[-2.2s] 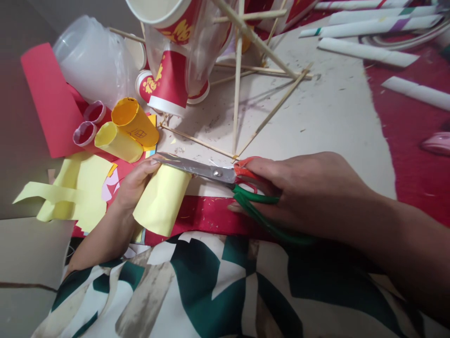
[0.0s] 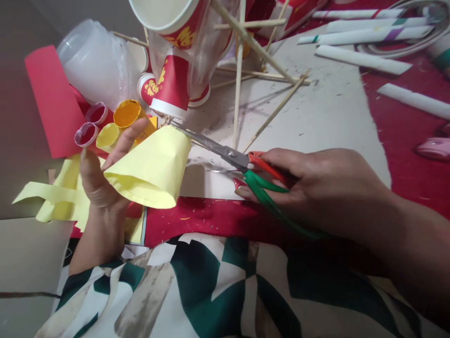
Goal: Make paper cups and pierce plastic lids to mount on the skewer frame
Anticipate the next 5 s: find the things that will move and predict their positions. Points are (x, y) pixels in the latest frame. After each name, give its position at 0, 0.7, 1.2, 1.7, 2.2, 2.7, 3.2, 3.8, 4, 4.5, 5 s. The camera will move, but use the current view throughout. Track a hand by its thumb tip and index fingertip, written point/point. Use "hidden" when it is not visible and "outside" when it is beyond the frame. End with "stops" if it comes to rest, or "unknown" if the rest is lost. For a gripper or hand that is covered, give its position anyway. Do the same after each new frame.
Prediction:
pale yellow handmade paper cup: (153, 167) (195, 178) (203, 186) (183, 177) (187, 176) (204, 168) (230, 182) (225, 176) (218, 167) (222, 185) (240, 157)
large scissors with green and orange handles: (243, 164) (246, 159) (254, 156) (252, 155) (253, 153) (267, 143) (370, 71) (365, 77) (373, 67) (387, 87) (432, 63)
left hand: (101, 144)/(148, 123) (183, 203)/(173, 131) (192, 187)/(189, 144) (173, 185)/(173, 148) (199, 207)/(240, 169) (199, 194)/(256, 181) (231, 233)/(271, 221) (225, 215)/(284, 212) (223, 204)/(272, 188) (242, 227)/(291, 206) (206, 209)/(185, 167)
right hand: (240, 184)/(255, 173) (238, 181)/(254, 173) (238, 184)/(252, 162) (237, 185)/(248, 157) (244, 181)/(254, 158) (246, 178)/(261, 172) (300, 142)/(283, 149) (268, 155)/(275, 145) (278, 140)/(279, 139) (319, 200)/(268, 141) (281, 176)/(284, 128)

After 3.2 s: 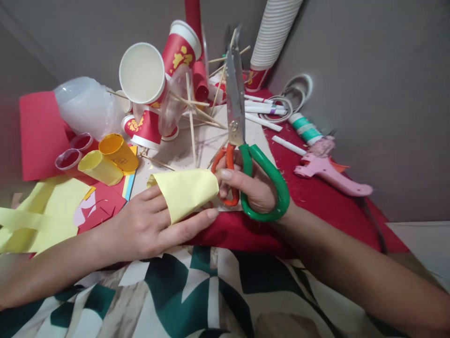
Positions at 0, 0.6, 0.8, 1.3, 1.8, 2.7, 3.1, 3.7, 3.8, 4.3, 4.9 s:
pale yellow handmade paper cup: (186, 192) (185, 190) (182, 185) (183, 196) (190, 177) (181, 195) (181, 195) (152, 176) (157, 178) (162, 179) (140, 192)
large scissors with green and orange handles: (237, 139) (241, 140) (241, 137) (239, 147) (252, 139) (243, 162) (245, 162) (226, 162) (226, 166) (234, 171) (210, 173)
left hand: (186, 227)/(209, 216) (188, 221)/(217, 210) (187, 214)/(212, 197) (195, 224)/(219, 205) (172, 215)/(153, 180) (181, 192)/(198, 182) (180, 188)/(199, 183) (150, 170)/(167, 156) (157, 173)/(174, 158) (173, 187)/(181, 163) (144, 198)/(153, 170)
right hand: (216, 168)/(217, 173) (208, 176)/(214, 171) (210, 167)/(216, 167) (222, 197)/(208, 168) (212, 188)/(217, 161) (208, 206)/(207, 171) (206, 205)/(203, 172) (210, 186)/(213, 170) (205, 189)/(212, 172) (205, 186)/(218, 168) (198, 195)/(206, 174)

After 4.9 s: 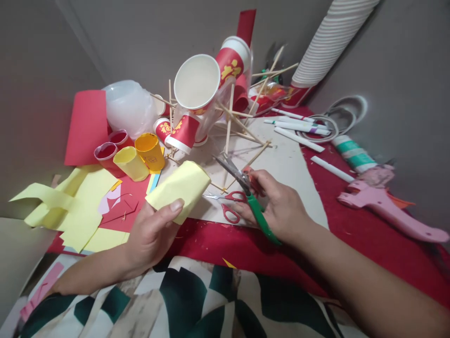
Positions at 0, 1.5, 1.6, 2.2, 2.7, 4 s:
large scissors with green and orange handles: (245, 183) (232, 194) stops
left hand: (187, 196)/(191, 170) (182, 198)/(180, 168) (183, 197)/(180, 167) (178, 201)/(178, 171) (179, 204)/(177, 171) (174, 206)/(180, 174)
right hand: (228, 203)/(240, 183) (220, 206)/(234, 194) (219, 206)/(234, 192) (220, 205)/(237, 195) stops

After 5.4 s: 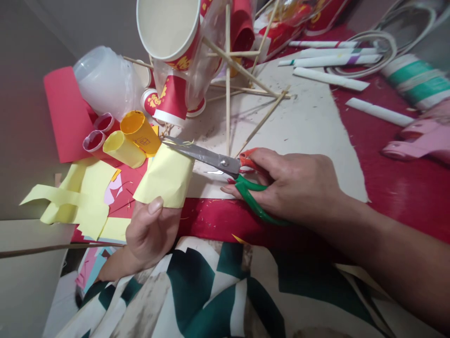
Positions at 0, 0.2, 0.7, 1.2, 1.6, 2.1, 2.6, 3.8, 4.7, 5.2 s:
pale yellow handmade paper cup: (166, 177) (164, 176) (163, 177) (166, 178) (167, 177) (163, 175) (162, 176) (209, 181) (288, 136) (277, 151)
large scissors with green and orange handles: (235, 169) (235, 169) (234, 168) (234, 169) (234, 170) (234, 170) (237, 168) (350, 161) (362, 171) (362, 171)
left hand: (158, 193)/(160, 151) (160, 192)/(155, 149) (160, 197)/(157, 154) (163, 197)/(160, 154) (163, 197)/(154, 152) (172, 192)/(160, 152) (174, 193)/(162, 153) (216, 202)/(199, 207) unknown
right hand: (227, 178)/(244, 168) (227, 177)/(245, 168) (225, 180)/(243, 165) (225, 180)/(242, 169) (225, 181)/(242, 172) (225, 181)/(242, 170) (225, 181)/(243, 165) (377, 182)/(388, 169) (255, 171)/(274, 134) (295, 183)/(341, 104)

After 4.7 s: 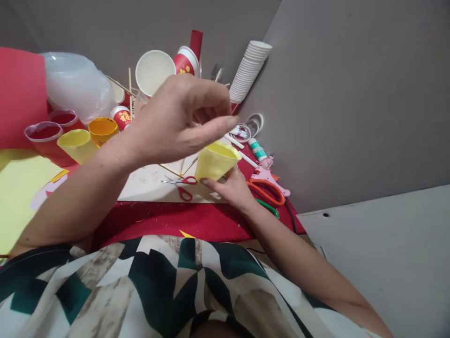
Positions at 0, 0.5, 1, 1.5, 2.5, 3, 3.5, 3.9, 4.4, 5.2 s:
pale yellow handmade paper cup: (215, 161) (210, 168) (214, 156) (215, 152) (212, 155) (215, 159) (213, 160) (214, 166) (235, 130) (218, 155)
large scissors with green and orange handles: (259, 192) (259, 192) (259, 192) (259, 192) (239, 172) (242, 178) stops
left hand: (235, 123)/(222, 135) (198, 174)/(207, 149) (207, 169)/(222, 136) (208, 157)/(209, 162) (213, 156)/(207, 162) (211, 160)/(217, 153) (200, 163)/(217, 141) (197, 166)/(215, 140) (212, 125)/(217, 128) (200, 123)/(218, 138)
right hand: (198, 180)/(209, 160) (218, 189)/(233, 149) (222, 167)/(223, 170) (224, 146)/(223, 137) (235, 172)/(234, 172) (219, 163)/(217, 151) (216, 170)/(218, 172) (220, 173)/(221, 176) (226, 143)/(229, 149) (206, 179)/(199, 163)

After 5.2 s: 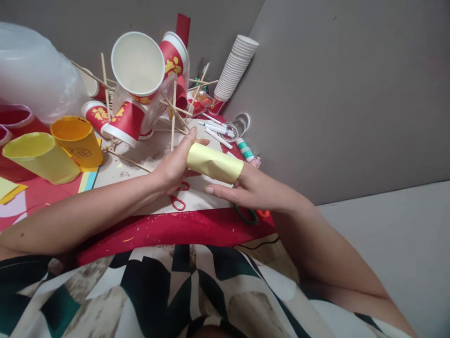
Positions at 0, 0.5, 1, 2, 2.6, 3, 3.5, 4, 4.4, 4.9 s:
pale yellow handmade paper cup: (214, 163) (212, 160) (213, 167) (209, 160) (206, 148) (221, 176) (219, 162) (216, 167) stops
left hand: (193, 126)/(211, 142) (196, 136)/(207, 146) (201, 141)/(216, 155) (193, 134)/(207, 152) (193, 128)/(218, 150) (205, 147)/(225, 170) (200, 145)/(201, 149) (202, 166)/(218, 147) (206, 169)/(227, 158) (202, 175)/(212, 170)
right hand: (204, 192)/(194, 172) (216, 183)/(203, 166) (229, 165)/(222, 137) (226, 184)/(206, 163) (263, 173)/(292, 112) (214, 210)/(244, 116) (209, 169)/(239, 123) (220, 180)/(233, 129) (237, 175)/(227, 152) (229, 173)/(219, 163)

